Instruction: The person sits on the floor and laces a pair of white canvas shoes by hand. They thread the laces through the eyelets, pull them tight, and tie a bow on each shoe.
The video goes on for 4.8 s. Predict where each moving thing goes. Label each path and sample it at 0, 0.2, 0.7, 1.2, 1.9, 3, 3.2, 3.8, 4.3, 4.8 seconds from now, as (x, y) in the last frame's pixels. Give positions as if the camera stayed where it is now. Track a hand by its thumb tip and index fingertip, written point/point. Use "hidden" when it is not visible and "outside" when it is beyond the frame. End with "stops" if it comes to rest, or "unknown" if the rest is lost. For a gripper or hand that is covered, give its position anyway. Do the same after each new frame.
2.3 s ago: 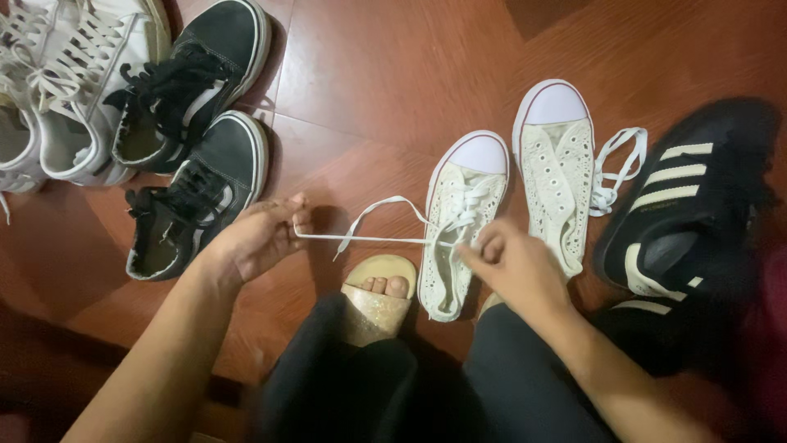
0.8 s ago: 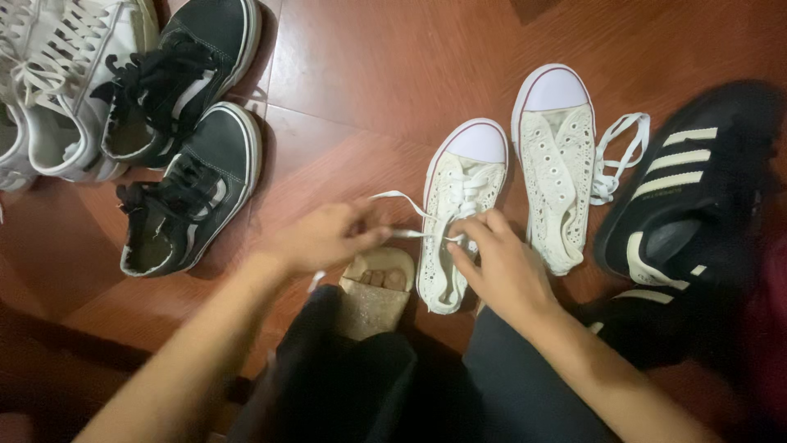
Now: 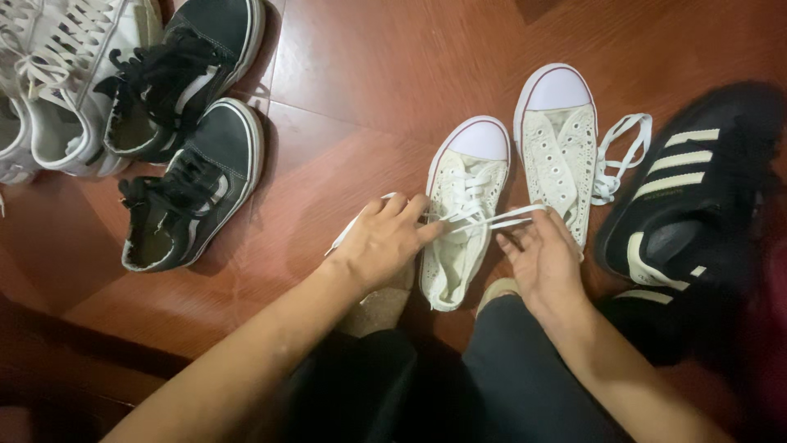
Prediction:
left hand: (410, 245)/(440, 226) (408, 240)/(438, 224) (403, 246)/(434, 224) (413, 232)/(384, 255) (346, 84)/(345, 51) (459, 241)/(462, 242) (463, 239)/(464, 240) (463, 235)/(460, 236) (404, 182)/(395, 181) (440, 234)/(417, 234)
right hand: (538, 214)/(529, 211) (540, 213)/(548, 199) (588, 189)/(578, 190) (533, 203)/(566, 168) (482, 241)/(485, 228) (489, 235)/(481, 230) (484, 245)/(479, 234) (490, 230)/(479, 235) (540, 200)/(550, 163) (585, 138)/(592, 133)

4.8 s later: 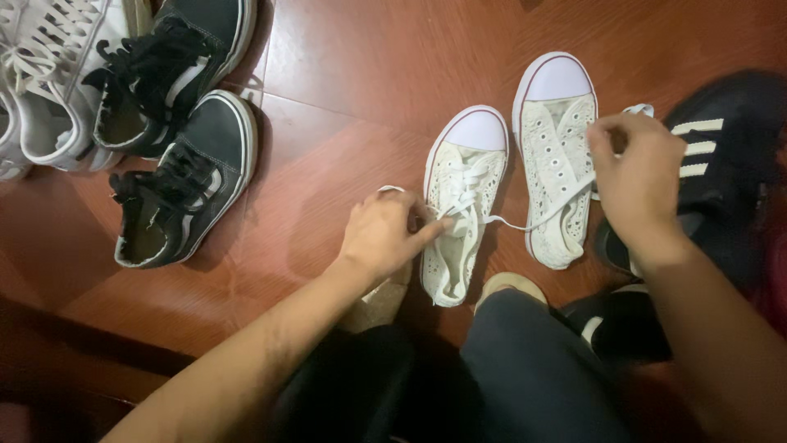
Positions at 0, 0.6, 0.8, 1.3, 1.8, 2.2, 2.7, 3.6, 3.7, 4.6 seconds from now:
white shoelace: (470, 201) (457, 199) (463, 195) (464, 192) (462, 204) (447, 205) (452, 206) (452, 203) (452, 201) (464, 198)
left hand: (442, 229)/(418, 228) (433, 226)/(429, 223) (434, 223)/(434, 226) (432, 212)/(435, 225) (418, 203)/(420, 217) (271, 144)/(282, 158) (357, 201)/(338, 188) (340, 65)/(373, 80) (338, 66)/(372, 58) (457, 240)/(457, 237)
right hand: (592, 131)/(598, 126) (460, 189)/(457, 179) (454, 229)/(458, 224) (447, 226)/(452, 223) (456, 235)/(493, 195) (466, 242)/(499, 210) (465, 235)/(483, 226) (470, 236)/(483, 231) (470, 234)/(484, 231) (479, 238)/(479, 234)

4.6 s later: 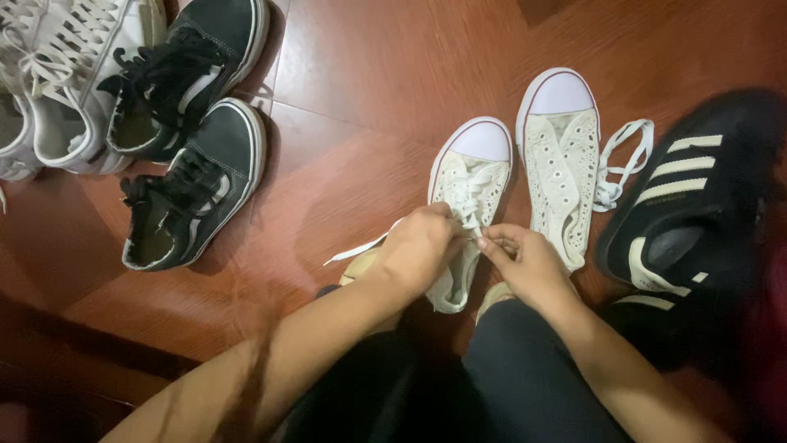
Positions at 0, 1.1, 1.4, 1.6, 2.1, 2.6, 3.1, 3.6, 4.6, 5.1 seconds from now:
left hand: (457, 246)/(458, 243) (455, 239)/(463, 238) (454, 237)/(462, 224) (470, 240)/(469, 222) (441, 260)/(422, 211) (454, 237)/(444, 229) (445, 247)/(430, 221) (438, 240)/(434, 229) (438, 243)/(430, 230) (436, 260)/(408, 239)
right hand: (479, 243)/(479, 240) (478, 243)/(478, 234) (478, 245)/(478, 236) (487, 238)/(487, 232) (687, 185)/(698, 181) (497, 238)/(504, 223) (486, 241)/(494, 233) (484, 233)/(500, 244) (483, 242)/(498, 248) (490, 266)/(495, 274)

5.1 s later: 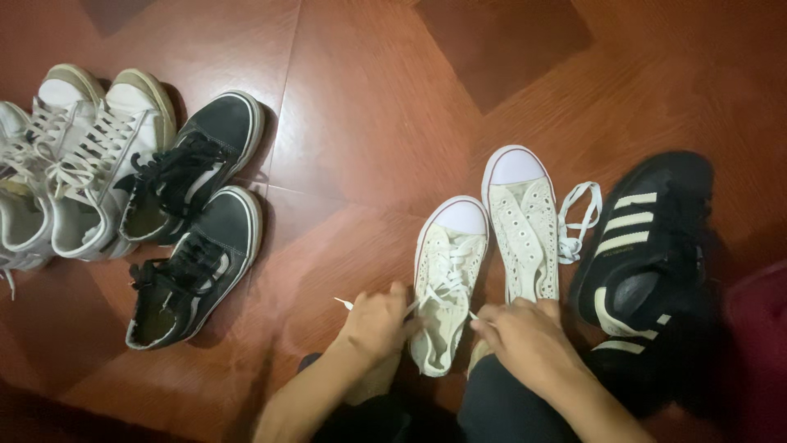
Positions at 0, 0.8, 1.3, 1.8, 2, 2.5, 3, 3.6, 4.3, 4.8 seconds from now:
white canvas shoe: (448, 284) (448, 282) (447, 283) (449, 277) stops
white shoelace: (450, 281) (453, 282) (454, 285) (452, 278) (453, 277) (453, 276) (461, 268) (459, 271) stops
left hand: (425, 321)/(398, 301) (383, 296)/(385, 310) (409, 294)/(381, 319) (417, 281)/(415, 294) (420, 282)/(424, 290) (439, 280)/(446, 280) (449, 277)/(456, 282) (460, 290)/(459, 284) (450, 291)/(451, 287) (451, 295)/(456, 287)
right hand: (474, 324)/(480, 331) (515, 301)/(519, 305) (507, 307)/(501, 315) (500, 297)/(497, 312) (495, 283)/(475, 290) (463, 291)/(460, 279) (472, 284)/(464, 276) (469, 293)/(468, 275) (466, 297)/(452, 284) (467, 282)/(455, 280)

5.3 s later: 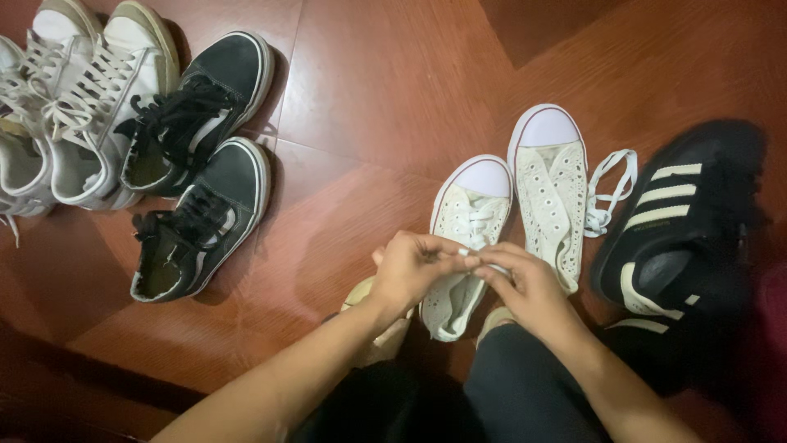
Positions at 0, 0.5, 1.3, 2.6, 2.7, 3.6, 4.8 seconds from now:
white canvas shoe: (466, 240) (468, 241) (468, 243) (366, 155) (345, 153) (308, 156) (308, 156)
white canvas shoe: (551, 199) (551, 199) (551, 199) (551, 199) (551, 199) (546, 195) (463, 214)
white shoelace: (475, 241) (475, 241) (473, 252) (355, 157) (335, 157) (300, 159) (300, 159)
left hand: (469, 265)/(468, 260) (470, 258)/(471, 253) (445, 260)/(435, 245) (336, 193)/(325, 196) (307, 183)/(302, 187) (356, 230)/(346, 195) (429, 292)/(447, 277)
right hand: (477, 275)/(467, 259) (474, 260)/(473, 265) (508, 245)/(499, 244) (448, 257)/(448, 230) (455, 257)/(450, 233) (534, 254)/(562, 228) (471, 269)/(448, 243)

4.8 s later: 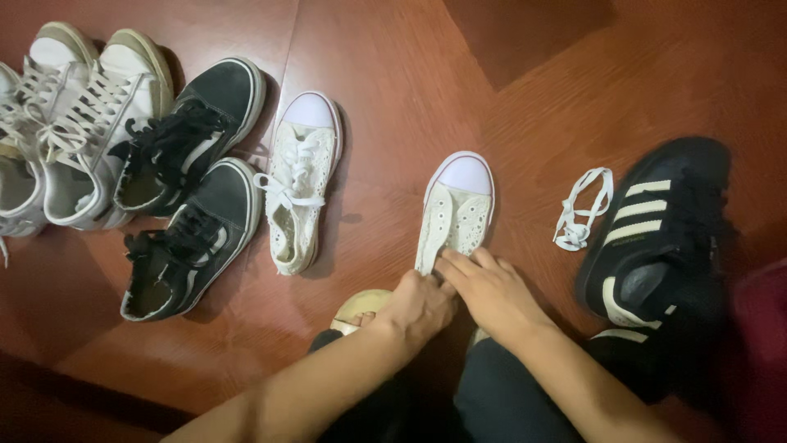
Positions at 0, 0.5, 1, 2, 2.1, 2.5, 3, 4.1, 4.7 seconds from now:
white shoelace: (583, 209) (583, 209) (583, 209) (583, 209) (583, 209) (585, 200) (510, 245) (490, 251) (488, 263)
left hand: (422, 311)/(439, 295) (413, 291)/(418, 286) (401, 287)/(413, 279) (421, 312)/(428, 305) (421, 316)/(424, 309) (458, 337)/(444, 316) (491, 303)/(486, 246) (474, 273)/(477, 254) (440, 263)/(446, 263)
right hand: (461, 287)/(439, 262) (459, 268)/(448, 249) (513, 273)/(500, 262) (478, 318)/(472, 299) (476, 318)/(469, 300) (561, 248)/(571, 217) (522, 253)/(528, 235) (488, 269)/(468, 253) (474, 285)/(468, 279)

